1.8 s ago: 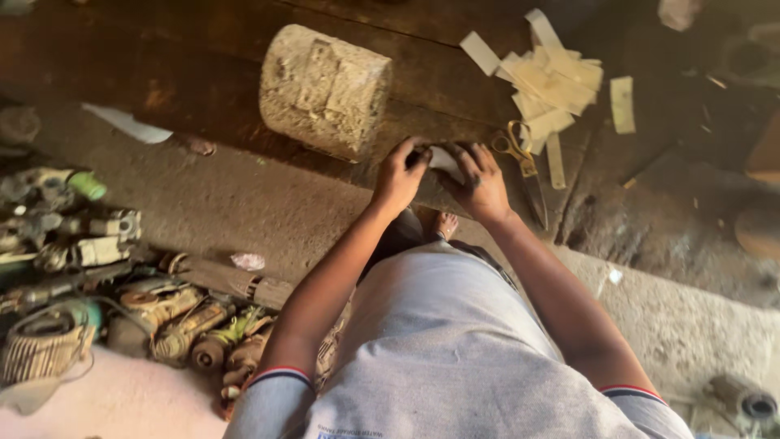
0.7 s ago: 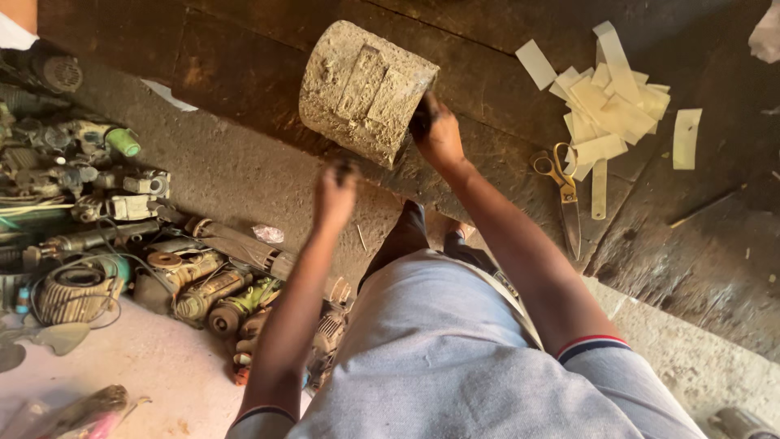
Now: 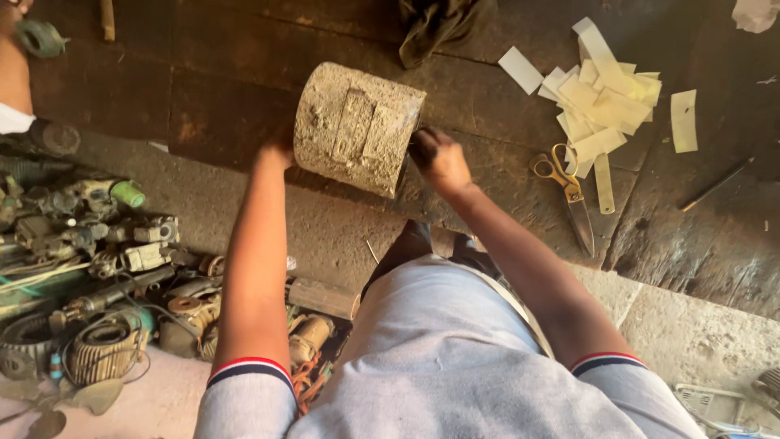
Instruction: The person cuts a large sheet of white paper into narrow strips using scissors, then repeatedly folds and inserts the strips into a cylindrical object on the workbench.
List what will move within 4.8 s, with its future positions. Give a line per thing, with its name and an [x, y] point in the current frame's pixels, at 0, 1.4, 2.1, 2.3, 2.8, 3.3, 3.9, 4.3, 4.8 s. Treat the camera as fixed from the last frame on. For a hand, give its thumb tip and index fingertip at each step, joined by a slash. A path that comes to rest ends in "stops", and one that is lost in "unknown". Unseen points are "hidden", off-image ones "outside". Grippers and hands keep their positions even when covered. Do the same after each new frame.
crusty cylindrical motor housing: [358, 129] [358, 152] stops
white paper strip: [520, 69] [489, 206] [512, 254] [509, 259] [501, 270] [498, 287] [510, 278] [509, 268] [507, 263]
left hand: [305, 109]/[311, 109] [267, 230]/[281, 226] [531, 282]/[536, 270] [531, 285]/[536, 278] [522, 294]/[527, 282] [513, 301]/[510, 297] [513, 307]/[510, 301] [510, 307]/[521, 286] [510, 298]/[521, 293]
right hand: [408, 147]/[410, 132] [486, 272]/[495, 234] [544, 290]/[548, 282] [543, 313]/[546, 300] [530, 302]/[546, 294] [520, 308]/[528, 302] [521, 317]/[527, 305] [521, 307]/[533, 290] [524, 317]/[527, 307]

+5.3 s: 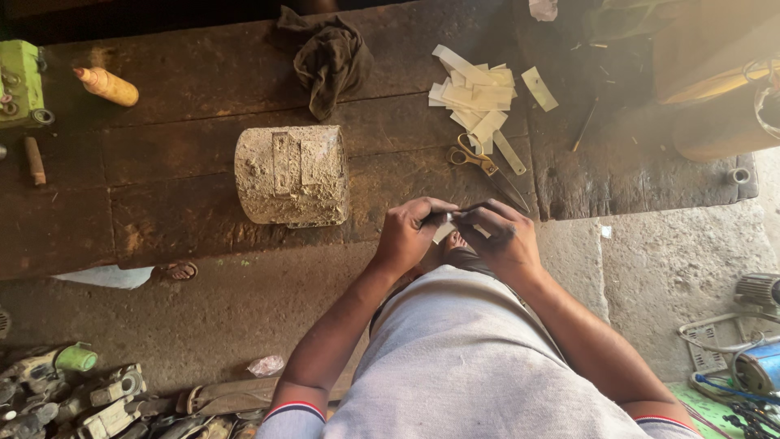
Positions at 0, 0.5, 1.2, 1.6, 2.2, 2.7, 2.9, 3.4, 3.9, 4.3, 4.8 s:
brass-handled scissors: [486, 165] [486, 165] [486, 165] [476, 159] [490, 173] [486, 175] [483, 182] [500, 194] [486, 198] [488, 183] [482, 177]
white paper strip: [444, 229] [465, 228] [460, 199] [422, 174] [436, 175] [432, 175] [426, 178] [457, 193] [433, 181] stops
left hand: [448, 216]/[453, 209] [452, 215]/[450, 209] [461, 193]/[456, 183] [455, 179]/[452, 179] [445, 215]/[449, 185] [443, 202]/[450, 193] [445, 195]/[456, 185] [453, 188]/[450, 184] [447, 206]/[446, 200] [454, 210]/[453, 186] [442, 208]/[449, 199]
right hand: [461, 227]/[459, 217] [470, 215]/[469, 209] [467, 197]/[468, 191] [471, 169]/[479, 141] [470, 179]/[461, 170] [463, 179]/[468, 167] [463, 182]/[463, 182] [468, 189]/[469, 183] [471, 197]/[475, 181] [473, 183]/[480, 185] [461, 182]/[467, 167]

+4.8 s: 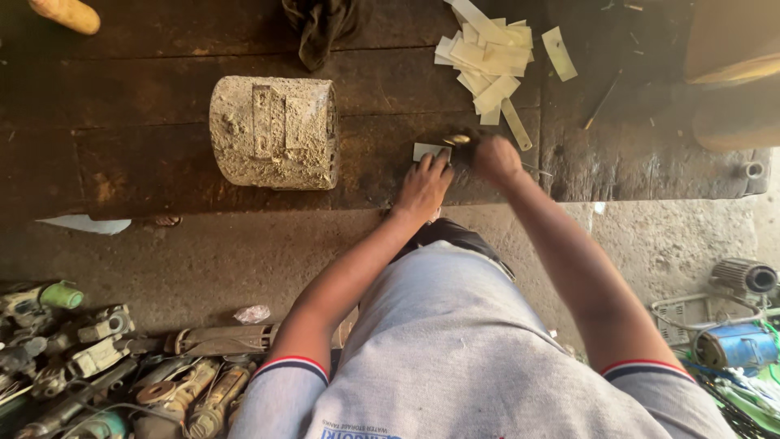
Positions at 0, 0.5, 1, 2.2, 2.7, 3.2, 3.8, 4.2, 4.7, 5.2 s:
crusty cylindrical motor housing: [273, 133] [273, 133] [273, 133] [273, 133] [273, 133] [273, 133] [273, 133] [273, 133] [273, 133] [296, 128]
brass-handled scissors: [484, 149] [478, 126] stops
white paper strip: [431, 152] [412, 155] [343, 128] [344, 118] [336, 125] [334, 115] hidden hidden hidden hidden
left hand: [440, 183]/[447, 173] [396, 151]/[392, 140] [362, 182]/[346, 175] [275, 154]/[276, 169] [323, 136]/[320, 133] [266, 170]/[270, 174] [171, 172]/[115, 163] outside [74, 190]/[42, 202] [260, 135]/[263, 136]
right hand: [462, 155]/[470, 139] [414, 171]/[410, 139] [344, 135]/[338, 118] [350, 125]/[351, 106] [338, 140]/[329, 108] [331, 120]/[326, 107] [334, 138]/[326, 115] [335, 141]/[329, 122] [342, 145]/[337, 130] [350, 154]/[347, 147]

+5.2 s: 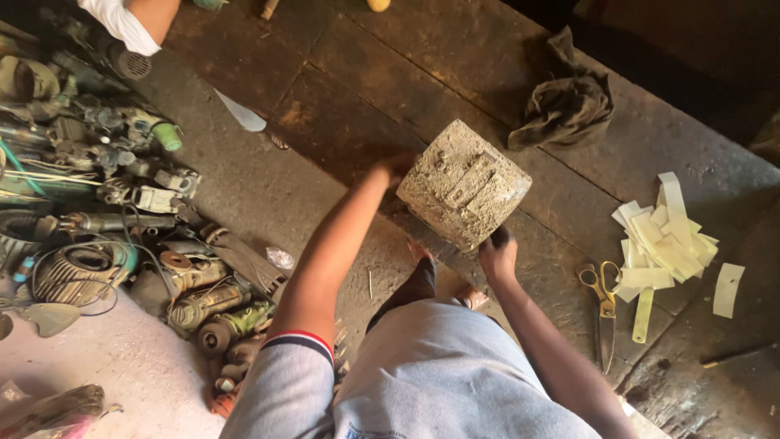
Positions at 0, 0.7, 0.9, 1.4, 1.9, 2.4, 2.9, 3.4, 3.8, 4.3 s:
crusty cylindrical motor housing: [463, 184] [449, 176] [452, 176] [468, 184] stops
white paper strip: [647, 278] [647, 278] [653, 277] [670, 274] [692, 271] [557, 311] [533, 321] [528, 337] [522, 345] [528, 317]
left hand: [427, 163]/[426, 163] [419, 153]/[427, 160] [417, 145]/[427, 150] [361, 193]/[359, 188] [250, 171]/[227, 151] [563, 332]/[567, 309] [539, 322]/[552, 318] [538, 344]/[545, 329] [527, 336]/[532, 328] [530, 338]/[547, 316]
right hand: [484, 233]/[485, 225] [531, 236]/[525, 221] [618, 223]/[635, 211] [636, 233]/[641, 234] [687, 271]/[693, 272] [570, 326]/[575, 321] [553, 352]/[557, 341] [549, 341]/[552, 338] [541, 349]/[547, 342] [547, 334]/[553, 330]

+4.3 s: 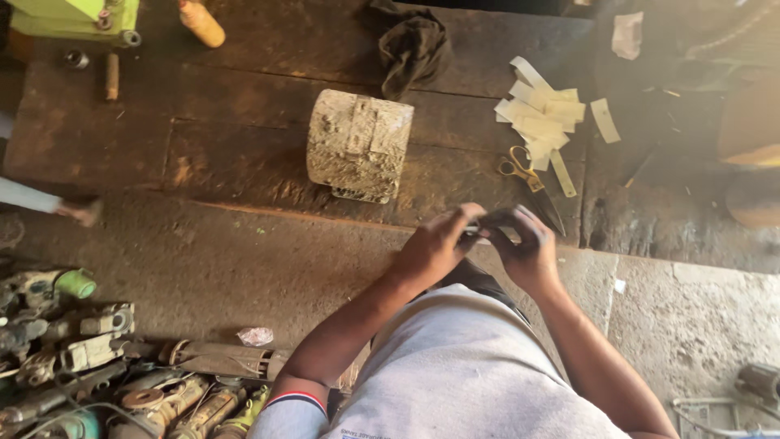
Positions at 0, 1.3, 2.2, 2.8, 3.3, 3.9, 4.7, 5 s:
brass-handled scissors: [534, 182] [534, 182] [532, 188] [526, 195] [523, 195] [541, 216] [527, 192] [528, 210]
white paper strip: [473, 228] [498, 242] [475, 187] [483, 177] [462, 186] [507, 204] [481, 184] [485, 180]
left hand: [478, 238]/[478, 211] [494, 229]/[493, 222] [482, 216]/[486, 205] [484, 220]/[491, 196] [484, 205]/[497, 196] [501, 194]/[497, 191] [484, 220]/[492, 193] [487, 219]/[494, 202]
right hand: [489, 227]/[491, 220] [508, 233]/[510, 230] [509, 192]/[520, 176] [506, 195]/[509, 184] [506, 193]/[509, 198] [517, 200]/[521, 196] [510, 197]/[511, 194] [512, 200]/[507, 189]

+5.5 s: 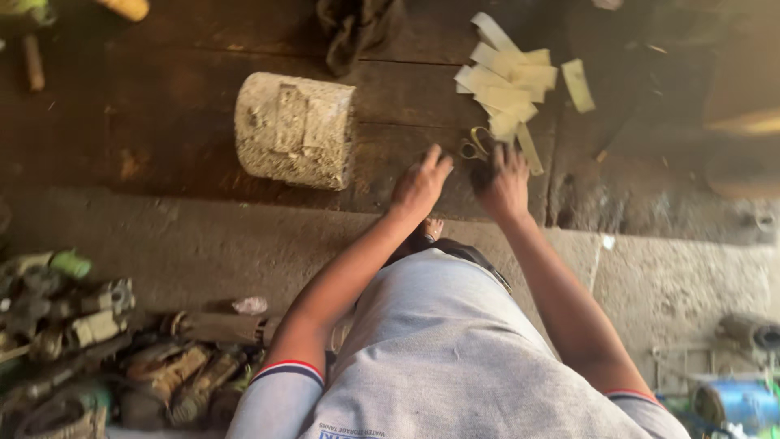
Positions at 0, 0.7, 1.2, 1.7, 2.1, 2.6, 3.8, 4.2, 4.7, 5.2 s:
crusty cylindrical motor housing: [295, 130] [295, 130] [295, 130] [295, 130] [319, 111] [372, 118] [405, 124] [366, 123] [294, 128] [328, 99]
brass-handled scissors: [490, 160] [511, 133] stops
white paper strip: [423, 135] [369, 103] hidden hidden hidden hidden hidden hidden hidden hidden
white paper strip: hidden hidden hidden hidden hidden hidden hidden hidden [529, 30] [499, 174]
left hand: [442, 170]/[449, 156] [375, 178]/[365, 172] [363, 183]/[355, 178] [330, 177]/[325, 175] [272, 151]/[269, 147] [290, 143]/[290, 127] [328, 126]/[330, 121] [288, 148]/[297, 137] [223, 126]/[229, 116] [462, 169]/[460, 148]
right hand: [469, 176]/[482, 144] [365, 109]/[362, 94] [361, 106]/[356, 82] [370, 114]/[370, 96] [372, 112]/[366, 97] [390, 116]/[387, 116] [433, 143]/[428, 144] [420, 128]/[429, 111] [514, 66]/[538, 45] [523, 154]/[522, 147]

